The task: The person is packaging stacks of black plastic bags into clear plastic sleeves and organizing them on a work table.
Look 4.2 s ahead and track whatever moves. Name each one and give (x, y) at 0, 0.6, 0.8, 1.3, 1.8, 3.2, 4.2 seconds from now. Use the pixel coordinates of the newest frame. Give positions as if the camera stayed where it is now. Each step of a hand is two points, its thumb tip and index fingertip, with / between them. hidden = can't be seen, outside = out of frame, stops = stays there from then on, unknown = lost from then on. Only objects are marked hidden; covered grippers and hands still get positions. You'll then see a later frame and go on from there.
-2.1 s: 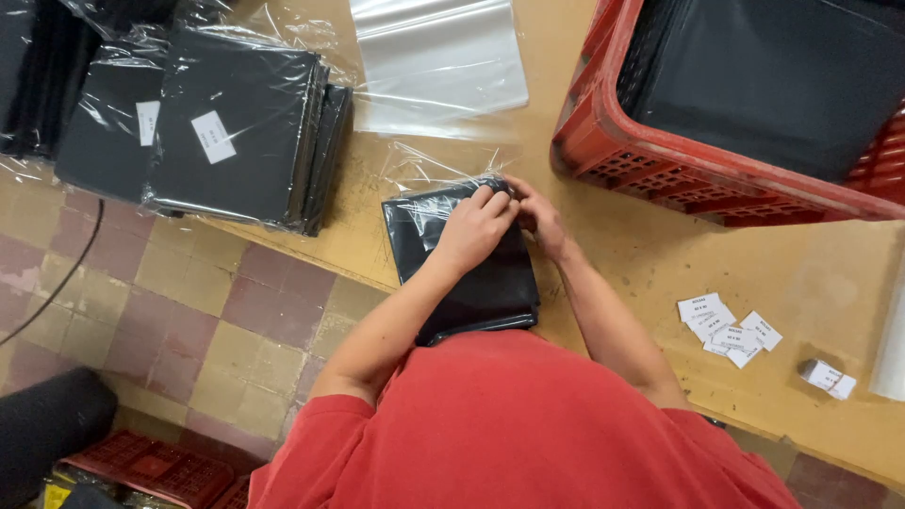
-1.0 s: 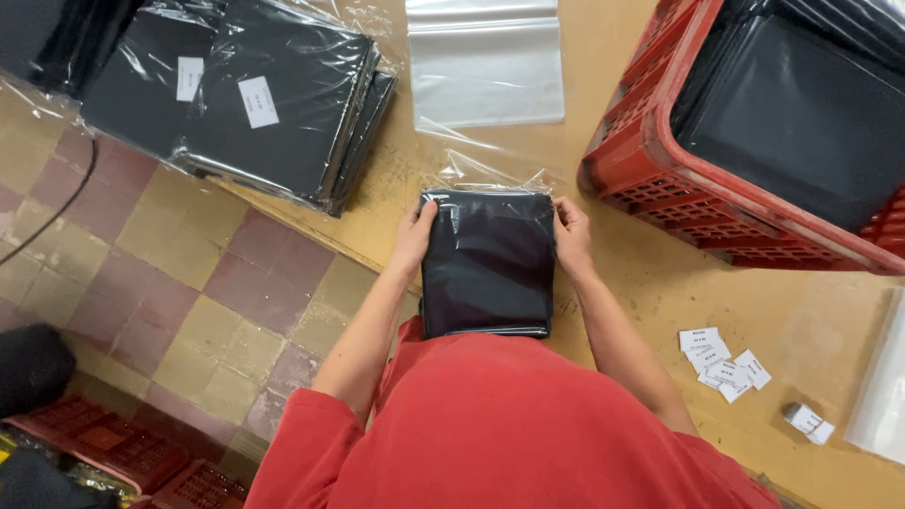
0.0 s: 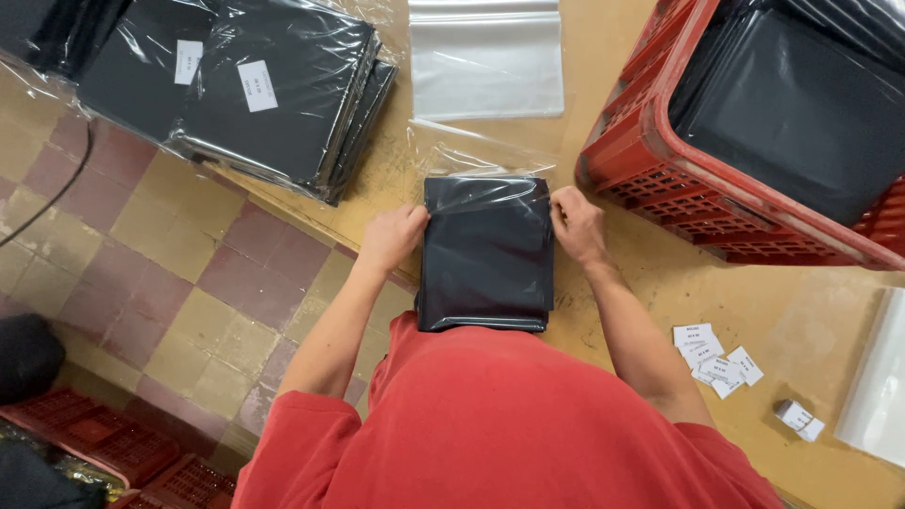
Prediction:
clear plastic sleeve: (486, 184) (483, 190) (484, 194) (480, 182) (485, 211) (491, 209) (489, 228)
left hand: (426, 223)/(420, 220) (420, 239)/(417, 236) (423, 228)/(421, 224) (443, 199)/(429, 196) (436, 206)/(430, 218) (454, 223)/(443, 207) (449, 277)/(435, 251)
right hand: (555, 204)/(552, 204) (548, 212)/(547, 213) (551, 218)/(549, 212) (513, 214)/(527, 195) (560, 189)/(551, 191) (555, 188)/(551, 194) (520, 281)/(538, 249)

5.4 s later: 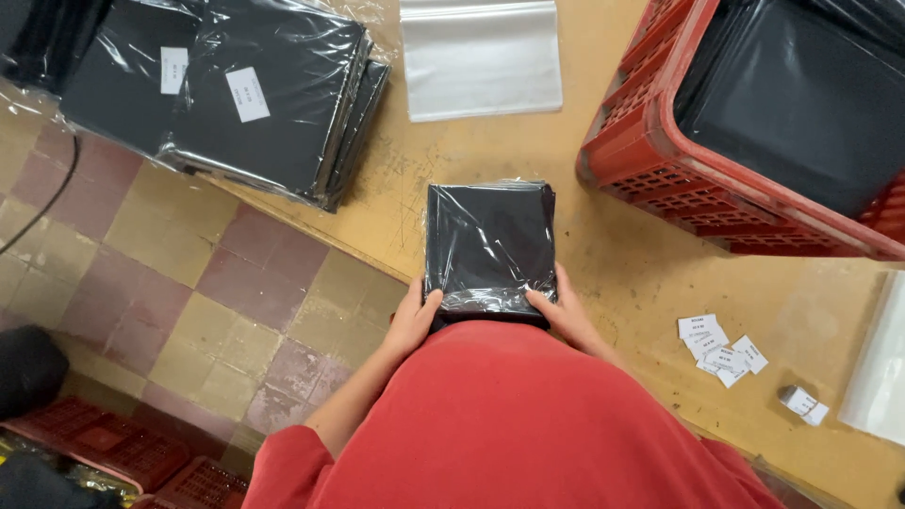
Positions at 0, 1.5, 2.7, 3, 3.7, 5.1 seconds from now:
stack of folded black bags: (489, 250) (437, 206) (449, 201) (440, 198) (440, 188) (448, 186)
clear plastic sleeve: (489, 245) (435, 199) (447, 196) (439, 196) (441, 188) (453, 191)
left hand: (443, 287)/(434, 267) (386, 292)/(379, 300) (492, 298)/(474, 292) (513, 217)/(508, 193) (546, 169)/(539, 175) (717, 346)/(716, 331)
right hand: (522, 293)/(545, 257) (511, 246)/(512, 246) (477, 257)/(486, 265) (518, 219)/(524, 221) (495, 231)/(510, 206) (729, 331)/(727, 330)

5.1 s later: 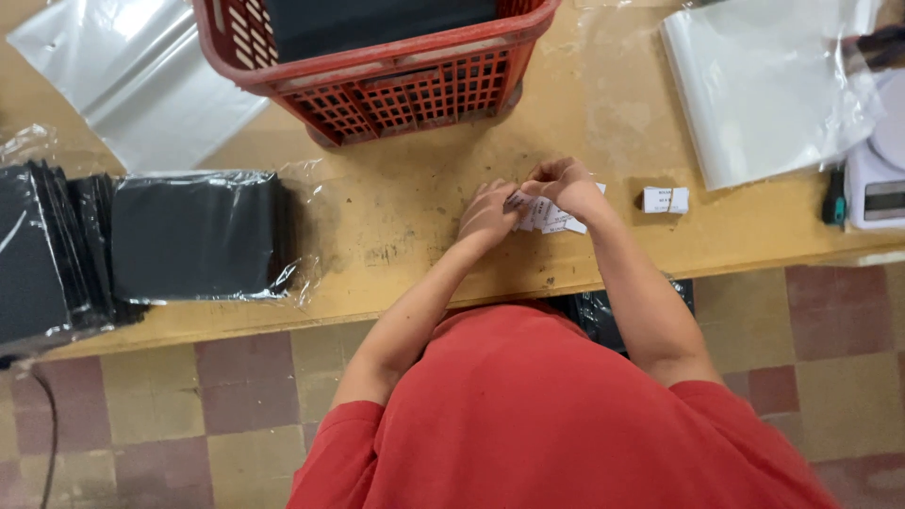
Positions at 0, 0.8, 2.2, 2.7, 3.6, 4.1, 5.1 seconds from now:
stack of folded black bags: (195, 236) (195, 236) (184, 237) (151, 249) (181, 246) (207, 241) (200, 252)
clear plastic sleeve: (209, 236) (209, 236) (200, 236) (185, 241) (195, 246) (221, 242) (219, 251)
small white paper label: (529, 202) (342, 259) (313, 227) (268, 247) (142, 235) (159, 230) (165, 247)
left hand: (526, 210)/(521, 196) (317, 270)/(319, 268) (277, 268)/(277, 273) (283, 291)/(276, 293) (294, 312)/(292, 312) (261, 297)/(267, 302) (293, 284)/(243, 249)
right hand: (527, 189)/(526, 189) (356, 246)/(358, 242) (324, 229)/(326, 221) (267, 245)/(267, 240) (281, 227)/(273, 213) (259, 204)/(282, 186) (363, 156)/(373, 155)

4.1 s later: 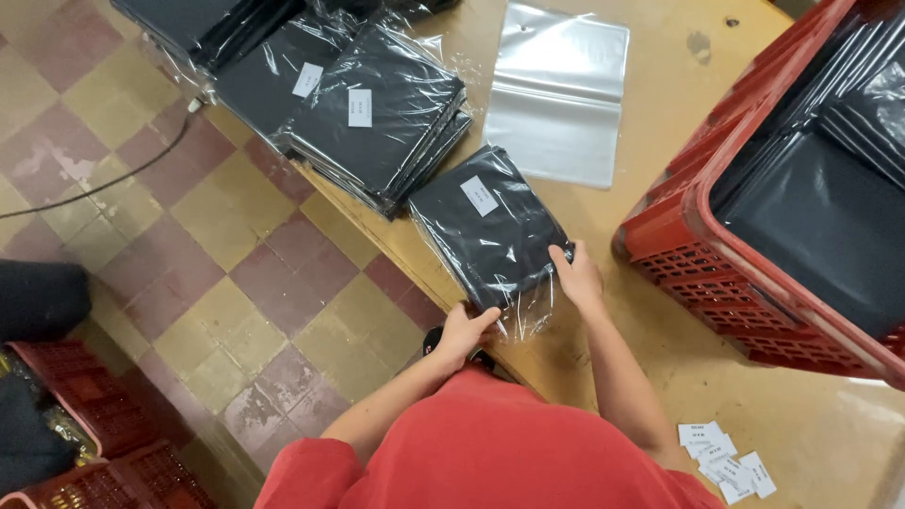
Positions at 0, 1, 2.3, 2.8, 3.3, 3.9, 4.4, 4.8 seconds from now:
stack of folded black bags: (491, 229) (505, 245) (503, 257) (503, 258) (431, 153) (259, 48) (258, 61) (256, 55)
clear plastic sleeve: (493, 236) (511, 254) (505, 260) (509, 261) (439, 152) (263, 43) (262, 57) (260, 51)
small white paper label: (479, 197) (491, 221) (482, 216) (481, 227) (377, 148) (228, 58) (228, 76) (226, 71)
left hand: (501, 309)/(483, 306) (534, 328)/(536, 276) (543, 217)/(531, 195) (472, 229)/(455, 228) (338, 147)/(336, 143) (221, 73)/(221, 97) (198, 85)/(214, 119) (201, 90)/(226, 121)
right hand: (549, 247)/(564, 246) (637, 289)/(639, 293) (540, 294)/(548, 297) (520, 291)/(535, 291) (484, 184)/(518, 145) (338, 1)/outside (499, 151)/(508, 148) (495, 156)/(506, 152)

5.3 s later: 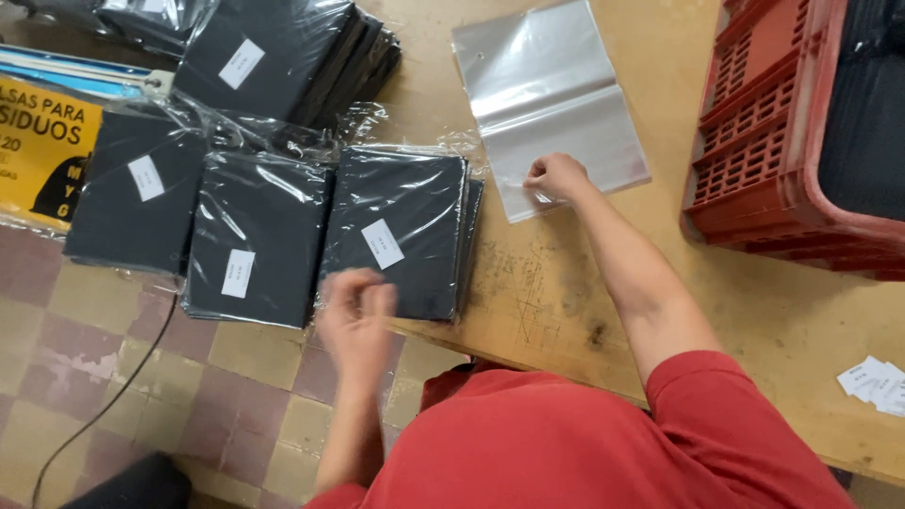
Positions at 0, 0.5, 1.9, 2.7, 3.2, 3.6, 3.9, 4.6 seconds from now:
clear plastic sleeve: (550, 110) (572, 97) (560, 111) (582, 164) (598, 219) (622, 218) hidden hidden
left hand: (386, 285)/(371, 283) (543, 137)/(545, 135) (475, 65)/(474, 66) (542, 100)/(493, 105) (604, 226)/(597, 181) (639, 140)/(629, 106) outside (904, 10)/outside
right hand: (523, 184)/(532, 184) (578, 122)/(570, 131) (570, 135)/(572, 146) (584, 257)/(586, 257) (616, 292)/(621, 273) (849, 280)/(859, 272) outside outside

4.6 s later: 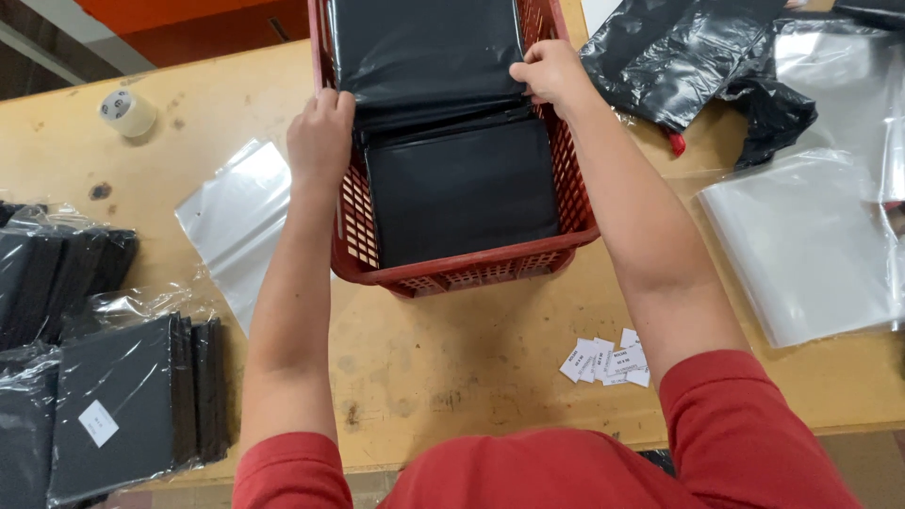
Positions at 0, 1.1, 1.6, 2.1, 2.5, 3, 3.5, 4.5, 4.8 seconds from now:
stack of folded black bags: (428, 49) (438, 44) (450, 50) (448, 52) (449, 50) (448, 40) (443, 43) (457, 354) (446, 347)
left hand: (336, 118)/(342, 118) (362, 124)/(342, 98) (360, 110)/(352, 107) (362, 109)/(357, 107) (368, 106)/(364, 105) (346, 51)/(348, 80) (353, 69)/(348, 74) (374, 438)/(366, 419) (362, 430)/(347, 419)
right hand: (518, 70)/(528, 73) (506, 58)/(523, 43) (513, 60)/(518, 45) (510, 63)/(514, 59) (518, 54)/(515, 38) (507, 56)/(509, 27) (491, 53)/(494, 49) (501, 411)/(513, 402) (488, 448)/(510, 442)

